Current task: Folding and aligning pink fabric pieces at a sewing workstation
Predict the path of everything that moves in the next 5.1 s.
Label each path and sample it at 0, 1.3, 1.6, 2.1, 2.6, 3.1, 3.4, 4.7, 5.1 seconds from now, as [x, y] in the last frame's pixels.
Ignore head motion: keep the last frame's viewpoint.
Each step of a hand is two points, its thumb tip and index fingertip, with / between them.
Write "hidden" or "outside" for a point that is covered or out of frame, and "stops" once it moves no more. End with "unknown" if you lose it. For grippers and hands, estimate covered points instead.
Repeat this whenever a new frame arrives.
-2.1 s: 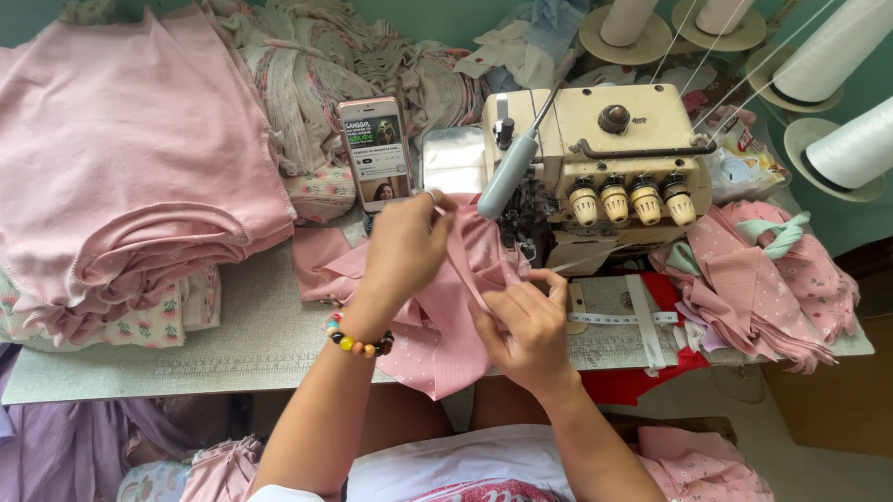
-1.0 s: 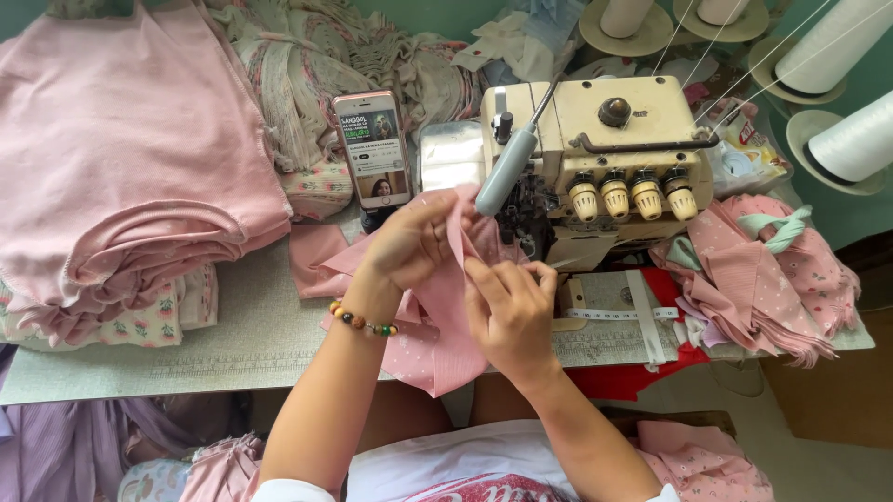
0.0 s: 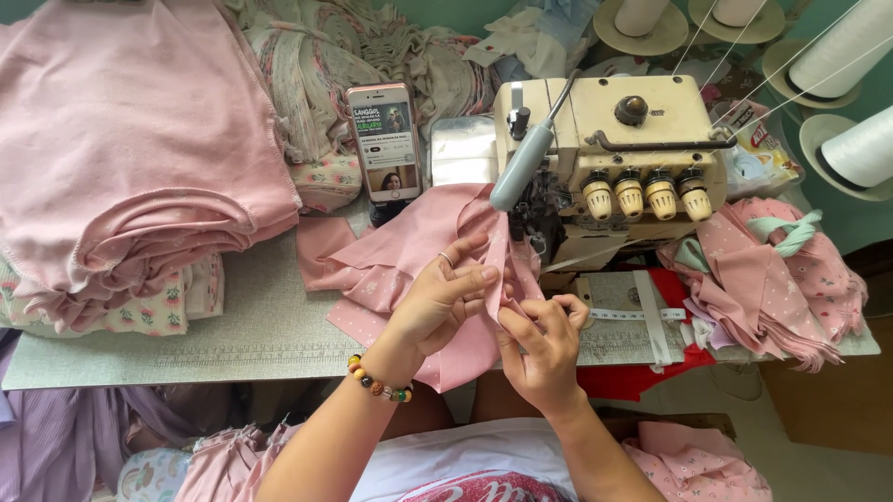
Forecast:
pink fabric piece with dotted trim: [416, 262] [462, 295] [463, 296] [439, 267] [428, 268] [429, 266] [436, 263] [461, 296] [430, 296]
left hand: [494, 269]/[491, 243] [458, 255]/[452, 202] [480, 255]/[466, 195] [500, 329]/[519, 319] [525, 265]/[527, 252] [526, 280]/[531, 259] [494, 285]/[500, 299] [467, 277]/[469, 264] [507, 454]/[479, 435]
right hand: [500, 316]/[497, 318] [501, 261]/[506, 248] [491, 274]/[496, 257] [495, 350]/[502, 342] [469, 325]/[488, 327] [487, 327]/[502, 331] [492, 337]/[512, 343] [499, 372]/[518, 370] [498, 390]/[488, 348]

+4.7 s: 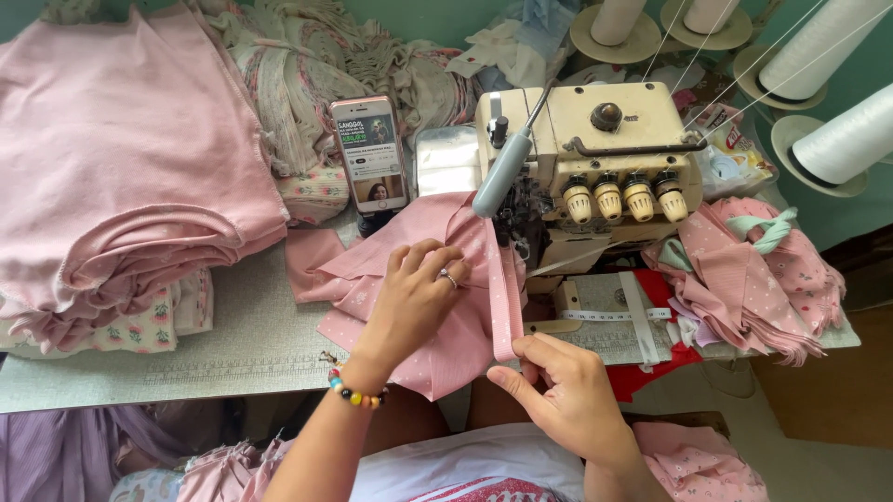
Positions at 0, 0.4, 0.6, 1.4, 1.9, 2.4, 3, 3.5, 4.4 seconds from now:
pink fabric piece with dotted trim: [453, 300] [422, 300] [440, 293] [428, 297] [431, 303] [433, 297] [434, 291] [431, 288] [419, 290]
left hand: [459, 282]/[460, 269] [501, 450]/[473, 434] [473, 384]/[456, 320] [473, 434]/[468, 443] [500, 428]/[501, 434] [513, 422]/[503, 398] [434, 396]/[421, 393] [430, 404]/[418, 400] [465, 292]/[472, 286]
right hand: [492, 373]/[511, 371] [492, 391]/[481, 349] [488, 383]/[493, 362] [486, 409]/[487, 393] [482, 445]/[503, 431] [482, 446]/[501, 425] [497, 296]/[492, 292] [479, 288]/[481, 284] [517, 328]/[510, 330]

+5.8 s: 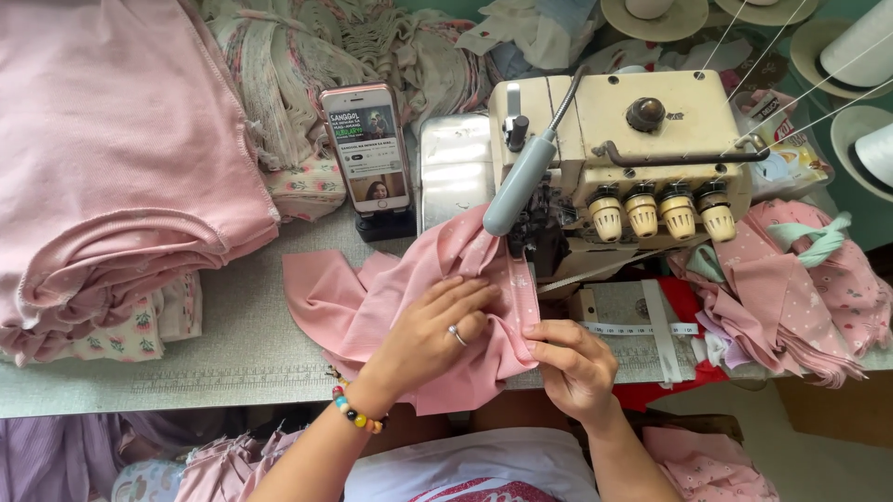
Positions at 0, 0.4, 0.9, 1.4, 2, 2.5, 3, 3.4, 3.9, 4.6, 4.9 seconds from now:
pink fabric piece with dotted trim: [426, 293] [447, 324] [438, 292] [446, 287] [422, 277] [432, 286] [446, 296] [447, 278] [434, 264] [419, 271] [418, 267]
left hand: [487, 318]/[480, 318] [471, 306]/[461, 310] [470, 243]/[460, 240] [454, 322]/[446, 311] [469, 365]/[451, 361] [492, 355]/[486, 330] [470, 335]/[476, 341] [468, 312]/[475, 315] [442, 283]/[471, 235] [498, 314]/[500, 323] [507, 322]/[511, 322]
right hand: [534, 344]/[529, 350] [528, 347]/[525, 351] [519, 288]/[523, 289] [499, 278]/[503, 271] [477, 348]/[467, 338] [514, 394]/[510, 393] [548, 405]/[548, 405] [539, 380]/[539, 380] [517, 283]/[519, 280] [521, 289]/[515, 284] [519, 324]/[517, 306]

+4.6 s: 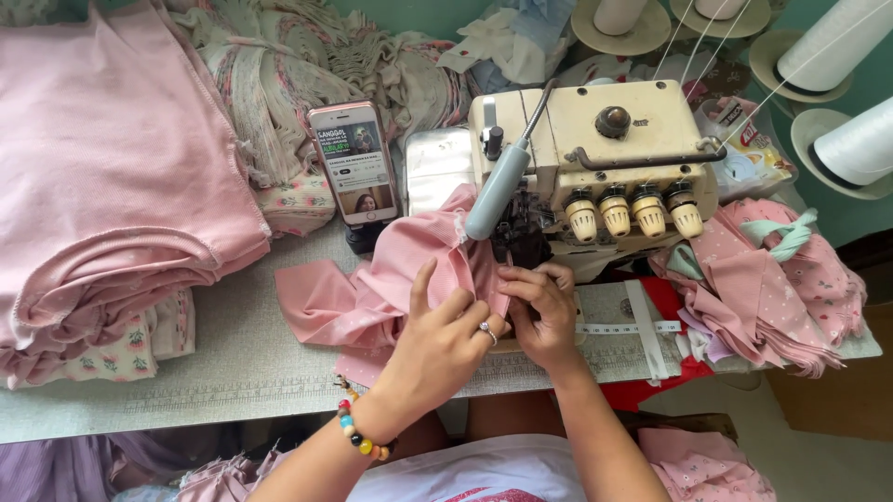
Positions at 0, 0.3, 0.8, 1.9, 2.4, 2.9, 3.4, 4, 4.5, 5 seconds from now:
pink fabric piece with dotted trim: [405, 279] [404, 275] [394, 278] [412, 297] [401, 293] [392, 301] [389, 302] [391, 305] [400, 305] [403, 304]
left hand: [482, 317]/[484, 326] [492, 324]/[495, 324] [477, 315]/[488, 287] [419, 333]/[437, 275] [409, 373]/[382, 383] [349, 348]/[364, 350] [391, 350]/[366, 347] [398, 399]/[374, 402] [386, 384]/[356, 400] [385, 378]/[354, 395]
right hand: [504, 293]/[498, 288] [503, 326]/[501, 310] [501, 310]/[502, 307] [479, 337]/[473, 343] [465, 352]/[453, 323] [444, 330]/[441, 326] [427, 353]/[435, 342] [481, 326]/[472, 303] [483, 286]/[487, 283] [480, 282]/[485, 285]

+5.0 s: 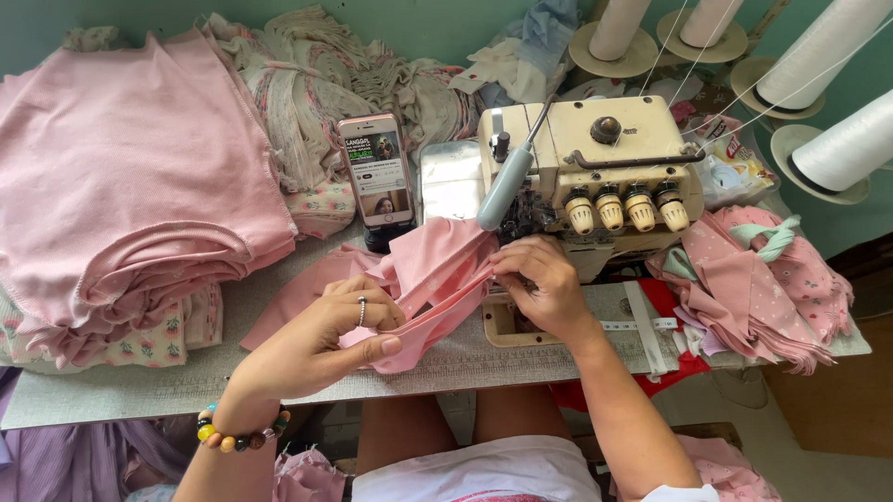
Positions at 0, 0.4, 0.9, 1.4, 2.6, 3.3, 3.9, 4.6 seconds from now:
pink fabric piece with dotted trim: [419, 286] [417, 285] [403, 274] [401, 275] [408, 295] [408, 290] [408, 281] [408, 276]
left hand: [404, 343]/[376, 361] [402, 356]/[376, 363] [479, 319]/[461, 320] [480, 303]/[476, 297] [504, 393]/[490, 389] [468, 310]/[486, 291] [478, 288]/[487, 277] [458, 305]/[484, 282]
right hand: [487, 273]/[491, 274] [489, 273]/[495, 276] [519, 289]/[511, 291] [519, 290]/[511, 294] [515, 315]/[507, 299] [517, 390]/[515, 387] [522, 365]/[522, 362] [517, 330]/[514, 326]

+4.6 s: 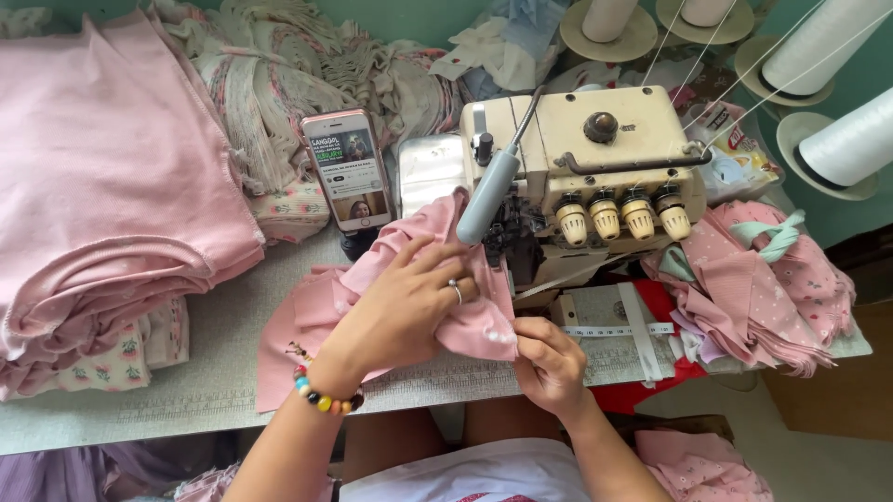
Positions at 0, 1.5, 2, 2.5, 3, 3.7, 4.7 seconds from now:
pink fabric piece with dotted trim: [391, 290] [416, 305] [411, 277] [399, 296] [395, 298] [375, 291] [372, 264]
left hand: [446, 322]/[474, 296] [467, 323]/[482, 322] [437, 274]/[444, 256] [512, 364]/[492, 343] [497, 322]/[498, 309] [468, 263]/[466, 275] [447, 222]/[456, 209]
right hand: [511, 347]/[508, 341] [529, 418]/[522, 415] [502, 297]/[503, 296] [516, 289]/[519, 283] [512, 312]/[500, 312] [521, 266]/[515, 262] [503, 305]/[508, 295]

